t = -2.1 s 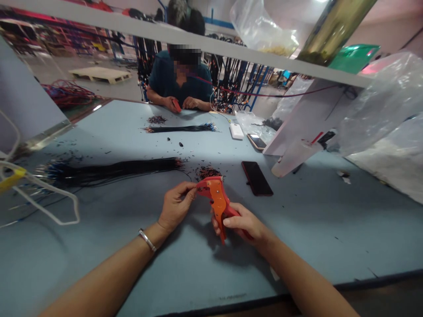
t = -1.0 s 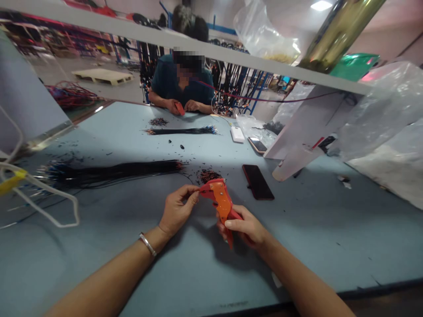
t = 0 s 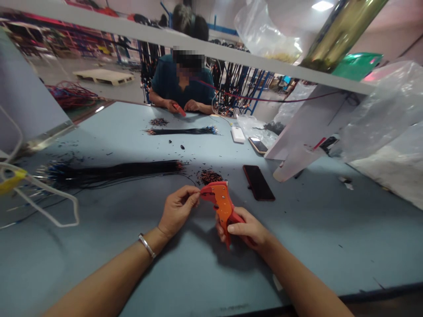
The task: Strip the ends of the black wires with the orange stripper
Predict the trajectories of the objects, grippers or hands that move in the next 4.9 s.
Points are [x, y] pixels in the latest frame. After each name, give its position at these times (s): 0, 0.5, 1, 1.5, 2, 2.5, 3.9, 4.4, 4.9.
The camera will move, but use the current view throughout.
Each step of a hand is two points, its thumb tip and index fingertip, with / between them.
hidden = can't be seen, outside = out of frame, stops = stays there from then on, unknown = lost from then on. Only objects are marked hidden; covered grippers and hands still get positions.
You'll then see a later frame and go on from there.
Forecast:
right hand: [230, 230]/[220, 222] [232, 228]/[220, 217] [232, 233]/[219, 221] [232, 230]/[218, 220] [232, 233]/[218, 221] [230, 230]/[217, 220] [223, 220]/[224, 222] [221, 219]/[226, 224] [223, 216]/[226, 220]

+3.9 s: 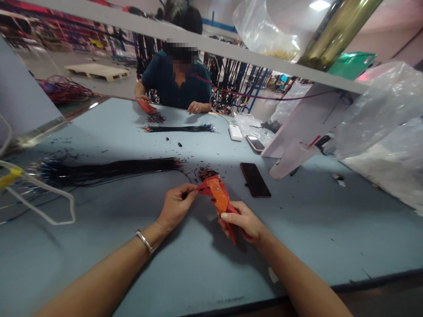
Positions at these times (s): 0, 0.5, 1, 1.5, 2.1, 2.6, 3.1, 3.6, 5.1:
orange and red wire stripper: [221, 201] [221, 201] [222, 199] [236, 189] [230, 192] [232, 191] [223, 196] [218, 200] [210, 202]
left hand: [198, 190]/[199, 194] [198, 191]/[200, 193] [199, 190]/[199, 194] [196, 189]/[197, 192] [198, 189]/[197, 194] [196, 189]/[196, 194] [197, 189]/[196, 194] [200, 192]/[199, 196] [210, 201]/[208, 204]
right hand: [220, 216]/[221, 218] [218, 216]/[224, 221] [221, 212]/[223, 216] [232, 199]/[229, 202] [228, 205]/[222, 201] [230, 201]/[225, 198] [222, 214]/[217, 208] [223, 213]/[219, 196] [218, 208]/[214, 198]

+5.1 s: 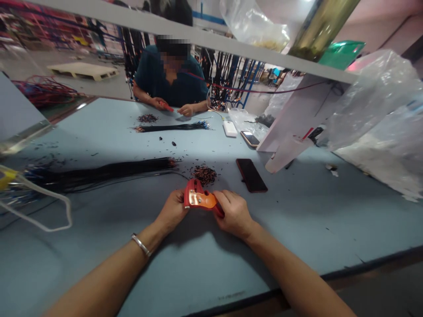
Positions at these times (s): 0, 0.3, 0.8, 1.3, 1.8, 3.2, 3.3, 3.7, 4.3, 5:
orange and red wire stripper: [207, 201] [207, 199] [207, 195] [213, 188] [223, 188] [223, 187] [230, 182] [229, 185] [227, 187] [214, 213]
thin black wire: [129, 178] [129, 177] [130, 177] [130, 175] [128, 176] [128, 177] [128, 176] [126, 177] [130, 183] [134, 185]
left hand: [206, 200]/[204, 203] [204, 199]/[203, 201] [203, 194]/[197, 201] [187, 181]/[188, 183] [177, 180]/[180, 179] [169, 176]/[170, 174] [177, 177]/[177, 174] [189, 186]/[196, 185] [202, 204]/[208, 205] [180, 185]/[184, 184]
right hand: [215, 206]/[211, 196] [215, 206]/[212, 200] [214, 204]/[212, 200] [220, 199]/[218, 184] [225, 205]/[216, 199] [235, 198]/[229, 183] [236, 197]/[232, 180] [228, 204]/[221, 194] [227, 205]/[219, 196] [222, 230]/[214, 206]

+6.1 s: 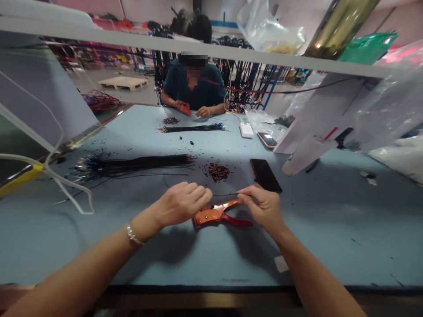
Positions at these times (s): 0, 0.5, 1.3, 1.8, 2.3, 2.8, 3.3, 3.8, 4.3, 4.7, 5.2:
orange and red wire stripper: [218, 215] [218, 215] [218, 215] [215, 212] [216, 212] [228, 184] [224, 187] [223, 189] [222, 191] stops
thin black wire: [167, 185] [158, 212] [179, 197] [160, 196] [159, 195] [158, 195] [160, 193] [161, 195] stops
left hand: [206, 196]/[208, 195] [144, 212]/[152, 209] [219, 199]/[213, 202] [194, 179]/[195, 179] [194, 177]/[196, 178] [193, 177]/[196, 177] [194, 176]/[198, 176] [195, 176]/[196, 177] [198, 178]/[199, 180] [199, 178]/[200, 181] [204, 182]/[204, 186]
right hand: [240, 194]/[236, 197] [214, 214]/[214, 227] [227, 197]/[224, 200] [225, 220]/[221, 201] [230, 224]/[223, 207] [241, 202]/[223, 191] [231, 209]/[218, 193] [228, 214]/[215, 196] [228, 214]/[216, 201] [229, 214]/[215, 200] [230, 214]/[215, 204]

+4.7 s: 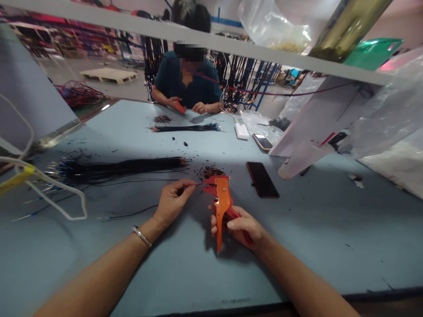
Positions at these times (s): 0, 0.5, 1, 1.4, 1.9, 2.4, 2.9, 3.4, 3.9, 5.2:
left hand: [195, 186]/[196, 188] [200, 190]/[200, 194] stops
right hand: [229, 227]/[213, 211] [230, 227]/[213, 215] [228, 226]/[213, 216] [225, 222]/[214, 217] [229, 225]/[216, 220] [230, 228]/[215, 221] [229, 227]/[214, 220] [227, 224]/[217, 219] [226, 223]/[216, 218] [220, 218]/[219, 219]

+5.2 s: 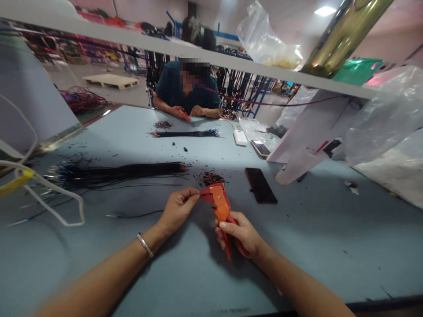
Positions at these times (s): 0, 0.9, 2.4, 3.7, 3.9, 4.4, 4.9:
orange and red wire stripper: [222, 210] [228, 204] [214, 205] [237, 197] [223, 210] [222, 208] [226, 202]
thin black wire: [156, 211] [151, 217] [160, 229] [152, 230] [158, 229] stops
left hand: [200, 195]/[200, 200] [197, 193]/[195, 198] [212, 204]/[213, 202] [197, 190]/[195, 197] [189, 188]/[188, 191] stops
right hand: [219, 223]/[218, 224] [227, 221]/[219, 215] [220, 215]/[216, 202] [238, 204]/[229, 201] [227, 212]/[214, 217] [224, 215]/[215, 217] [228, 206]/[219, 212]

